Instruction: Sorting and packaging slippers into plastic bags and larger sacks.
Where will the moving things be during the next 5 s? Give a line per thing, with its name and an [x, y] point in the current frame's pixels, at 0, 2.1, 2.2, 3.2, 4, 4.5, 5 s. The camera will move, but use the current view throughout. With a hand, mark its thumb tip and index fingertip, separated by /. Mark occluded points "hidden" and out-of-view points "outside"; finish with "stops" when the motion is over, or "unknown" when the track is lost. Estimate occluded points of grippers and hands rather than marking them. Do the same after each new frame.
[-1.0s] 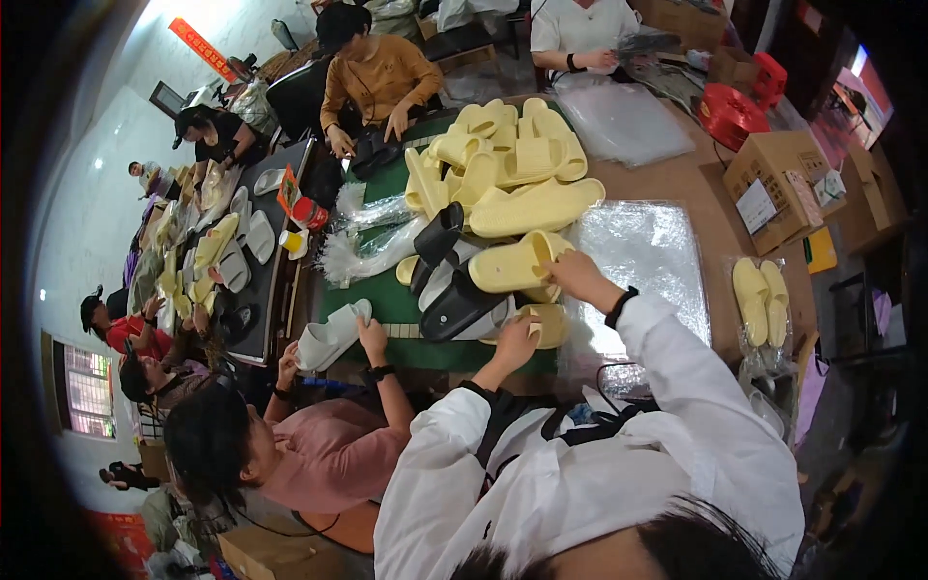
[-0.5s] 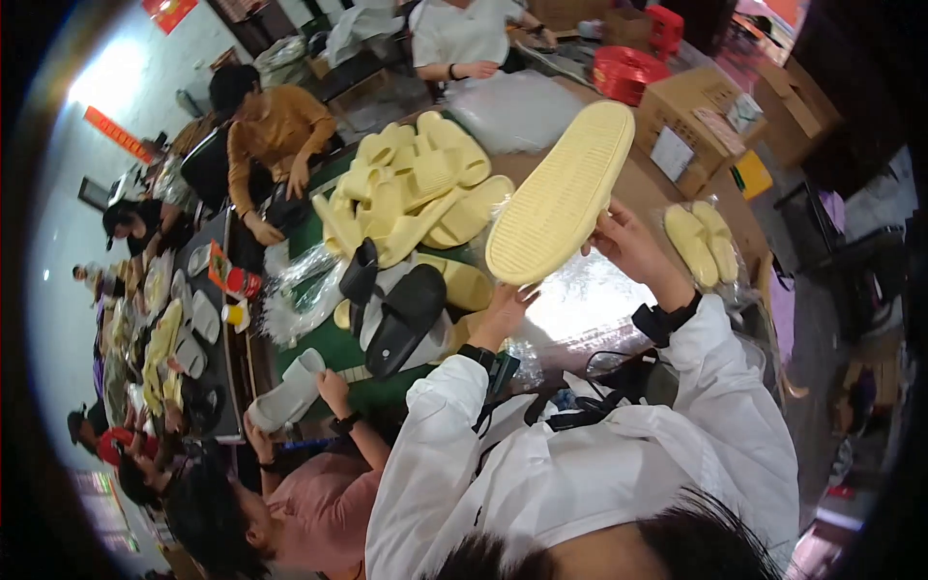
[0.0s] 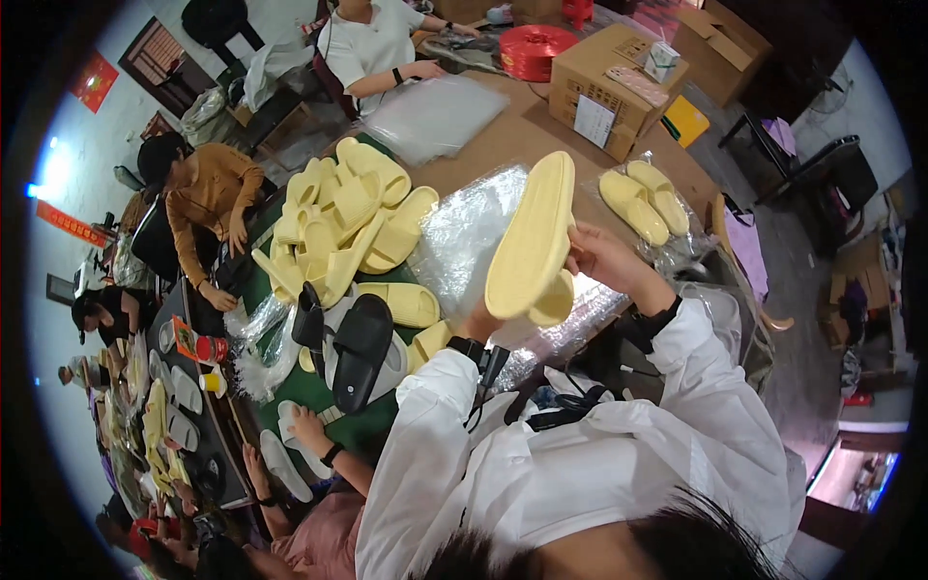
yellow slipper: [531, 235] [563, 246] [563, 246] [558, 287] [547, 305] [600, 267] [589, 254]
yellow slipper: [552, 299] [557, 307] [557, 307] [586, 322] [570, 342] [575, 309] [545, 282]
clear plastic bag: [486, 254] [486, 254] [486, 254] [486, 254] [516, 246] [512, 240] [536, 239]
left hand: [520, 285]/[526, 268] [503, 335]/[509, 324] [505, 338]/[510, 326] [515, 337]/[515, 317] [491, 280]/[490, 265] [528, 289]/[525, 263] [558, 317]/[574, 291]
right hand: [573, 230]/[556, 238] [570, 295]/[569, 276] [575, 296]/[576, 272] [587, 296]/[581, 294] [573, 316]/[567, 312] [588, 289]/[591, 283] [570, 274]/[576, 267]

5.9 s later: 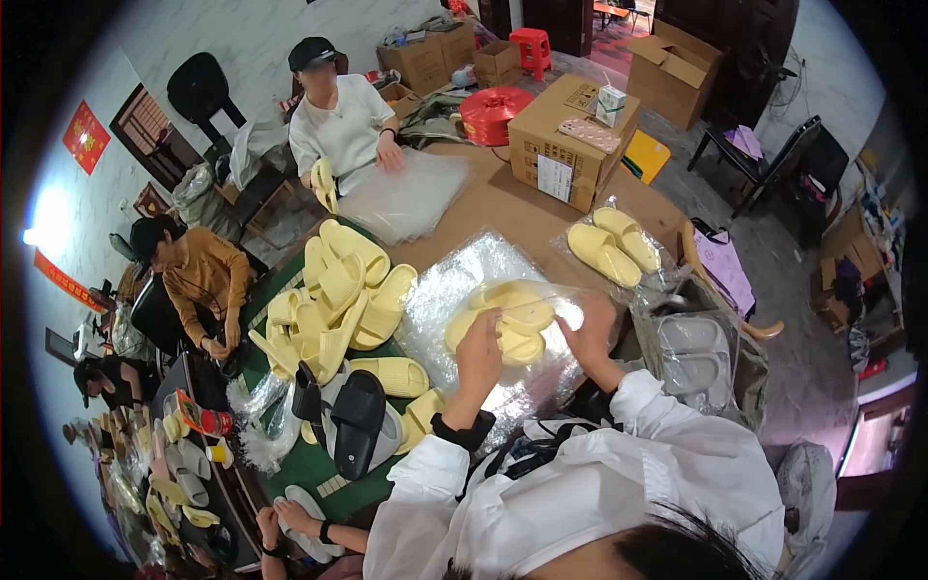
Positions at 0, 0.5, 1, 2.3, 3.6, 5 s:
yellow slipper: [515, 304] [525, 295] [496, 333] [651, 219] [632, 229] [632, 229]
yellow slipper: [500, 336] [522, 328] [476, 374] [624, 241] [601, 242] [601, 242]
black slipper: [306, 396] [306, 396] [306, 396] [306, 396] [295, 399] [528, 311]
black slipper: [358, 422] [358, 422] [358, 422] [358, 422] [338, 419] [495, 342]
clear plastic bag: [510, 316] [528, 319] [500, 350] [637, 237] [619, 248] [619, 248]
left hand: [491, 324]/[496, 313] [495, 315]/[498, 304] [549, 358]/[545, 354] [506, 386]/[506, 372] [324, 403]/[319, 395] [497, 412]/[504, 399]
right hand: [560, 321]/[581, 295] [561, 297]/[552, 308] [528, 337]/[524, 347] [645, 262]/[650, 256] [559, 350]/[555, 339] [542, 310]/[548, 296]

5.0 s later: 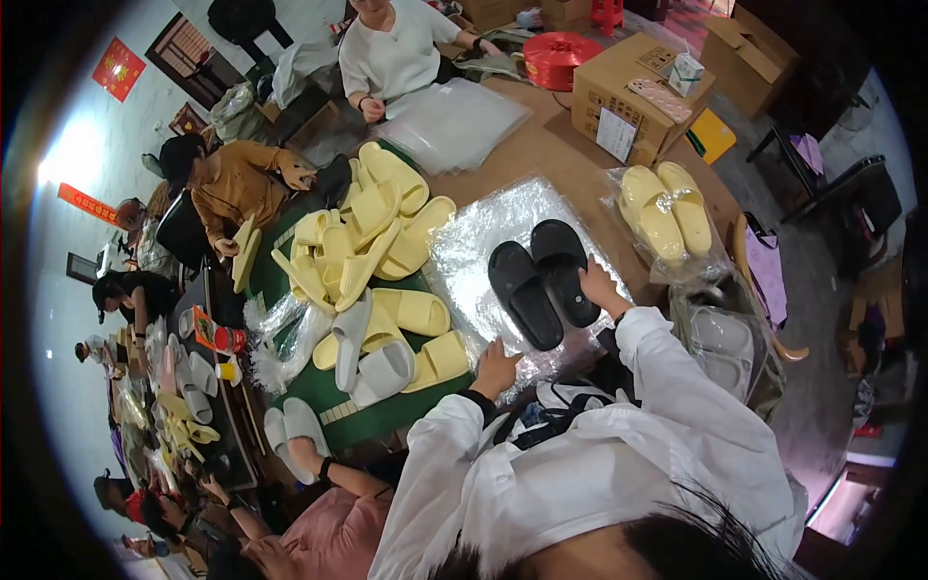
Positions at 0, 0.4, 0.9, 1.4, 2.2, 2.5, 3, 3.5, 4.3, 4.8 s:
black slipper: [564, 270] [558, 267] [562, 278] [570, 328] [587, 268] [576, 257] [564, 257] [560, 269] [605, 266] [709, 206]
black slipper: [523, 294] [521, 295] [548, 312] [577, 360] [541, 289] [533, 294] [518, 278] [515, 270] [552, 270] [656, 201]
clear plastic bag: [515, 261] [515, 261] [512, 260] [529, 271] [535, 274] [540, 268] [537, 283] [545, 290] [590, 283] [678, 213]
left hand: [513, 366]/[522, 354] [518, 370]/[522, 352] [512, 359]/[510, 335] [505, 324]/[507, 292] [547, 362]/[569, 334] [509, 338]/[506, 309] [533, 354]/[529, 328] [545, 319]/[534, 289] [575, 356]/[576, 318] [564, 344]/[572, 336]
right hand: [578, 270]/[586, 257] [534, 303]/[533, 289] [570, 316]/[568, 305] [598, 359]/[588, 351] [567, 309]/[574, 297] [558, 304]/[565, 293] [529, 283]/[534, 258] [576, 347]/[569, 355] [595, 289]/[601, 283] [680, 229]/[686, 235]

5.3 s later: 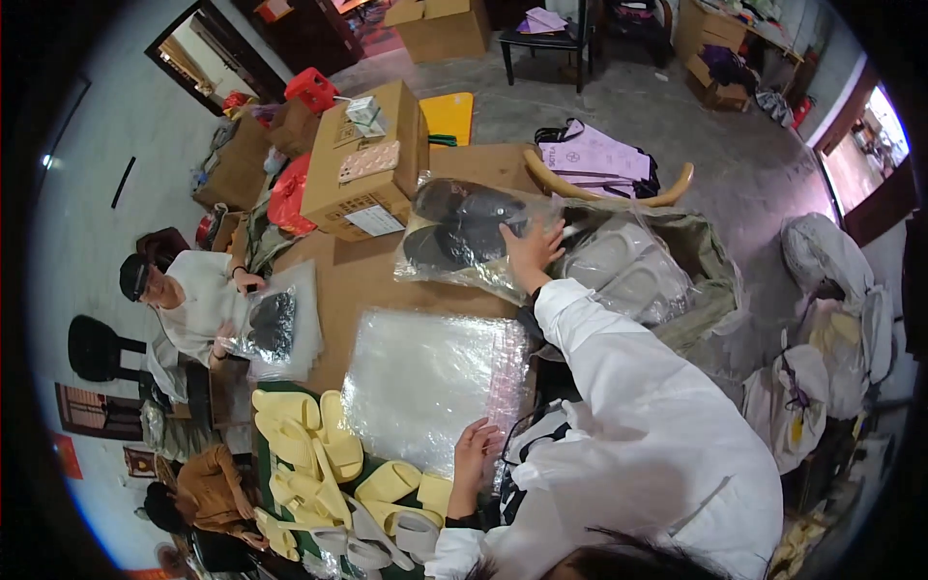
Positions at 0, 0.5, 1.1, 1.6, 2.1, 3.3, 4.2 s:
black slipper: [468, 204] [461, 206] [444, 190] [651, 186] [684, 250] [648, 298] [665, 293]
black slipper: [455, 244] [443, 254] [424, 244] [609, 235] [612, 301] [576, 297] [589, 289]
clear plastic bag: [467, 235] [458, 240] [441, 227] [630, 225] [645, 295] [596, 305] [614, 294]
bagged pair of yellow slippers: hidden hidden [466, 279] [603, 282] hidden [649, 254] [661, 256]
left hand: [485, 432]/[488, 420] [484, 434]/[488, 425] [480, 438]/[483, 428] [539, 392]/[540, 379] [562, 333]/[564, 327] [556, 361]/[558, 310] [597, 368]/[578, 316]
right hand: [501, 232]/[546, 217] [503, 249]/[515, 236] [495, 222]/[490, 220] [702, 278]/[697, 251] [688, 301]/[691, 281] [633, 329]/[659, 307] [635, 327]/[664, 299]

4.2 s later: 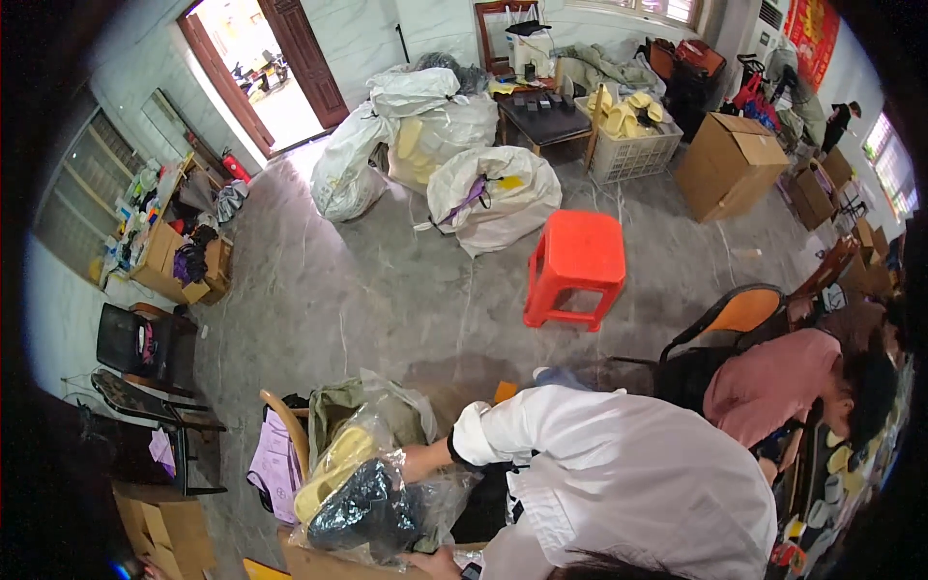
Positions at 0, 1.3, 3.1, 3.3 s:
black slipper: [355, 496] [365, 491] [370, 371] [370, 371]
black slipper: [377, 525] [391, 522] [449, 409] [449, 409]
clear plastic bag: [374, 512] [387, 504] [425, 393] [425, 393]
bagged pair of yellow slippers: [334, 467] [336, 469] [357, 399] [357, 399]
green woven sack: [374, 420] [374, 420] [403, 406] [415, 409]
left hand: [442, 519]/[403, 531] [411, 518]/[407, 510] [490, 458]/[496, 463] [535, 455]/[539, 458]
right hand: [399, 492]/[372, 457] [513, 372]/[511, 368] [370, 363]/[377, 365] [329, 385]/[338, 392]

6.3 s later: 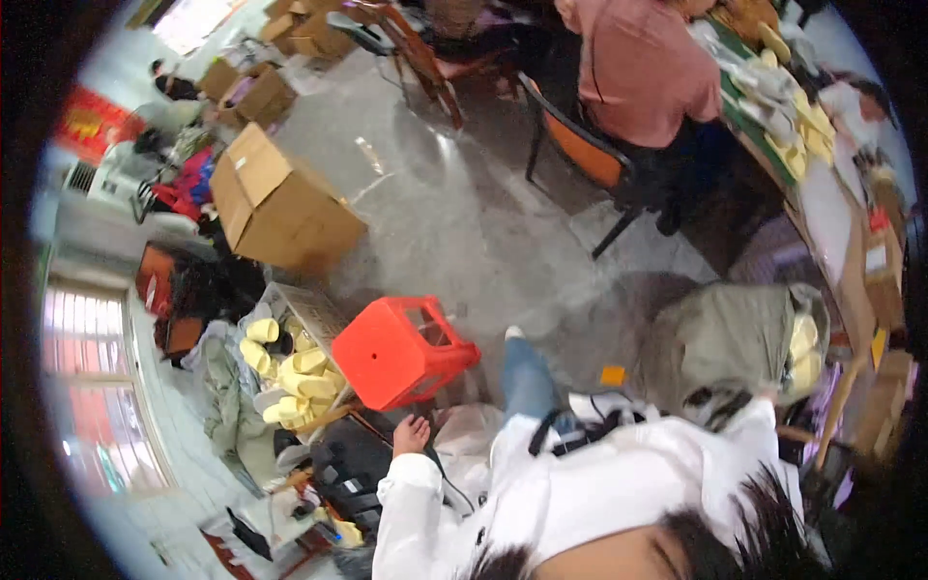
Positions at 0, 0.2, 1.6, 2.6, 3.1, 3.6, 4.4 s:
green woven sack: [725, 345] [724, 354] [581, 334] [543, 250] [520, 254] [480, 161] [437, 158]
red plastic stool: [402, 352] [405, 332] [417, 373] stops
left hand: [406, 417]/[412, 414] [376, 349]/[380, 354] [516, 154]/[539, 152] [573, 167]/[572, 161] [554, 140]/[555, 139] [486, 99]/[486, 99] [386, 99]/[393, 102]
right hand: [754, 407]/[758, 407] [724, 393]/[730, 394] [555, 420]/[561, 426] [541, 205]/[541, 209] [494, 199]/[495, 203] [436, 178]/[448, 187] [389, 268]/[396, 276]

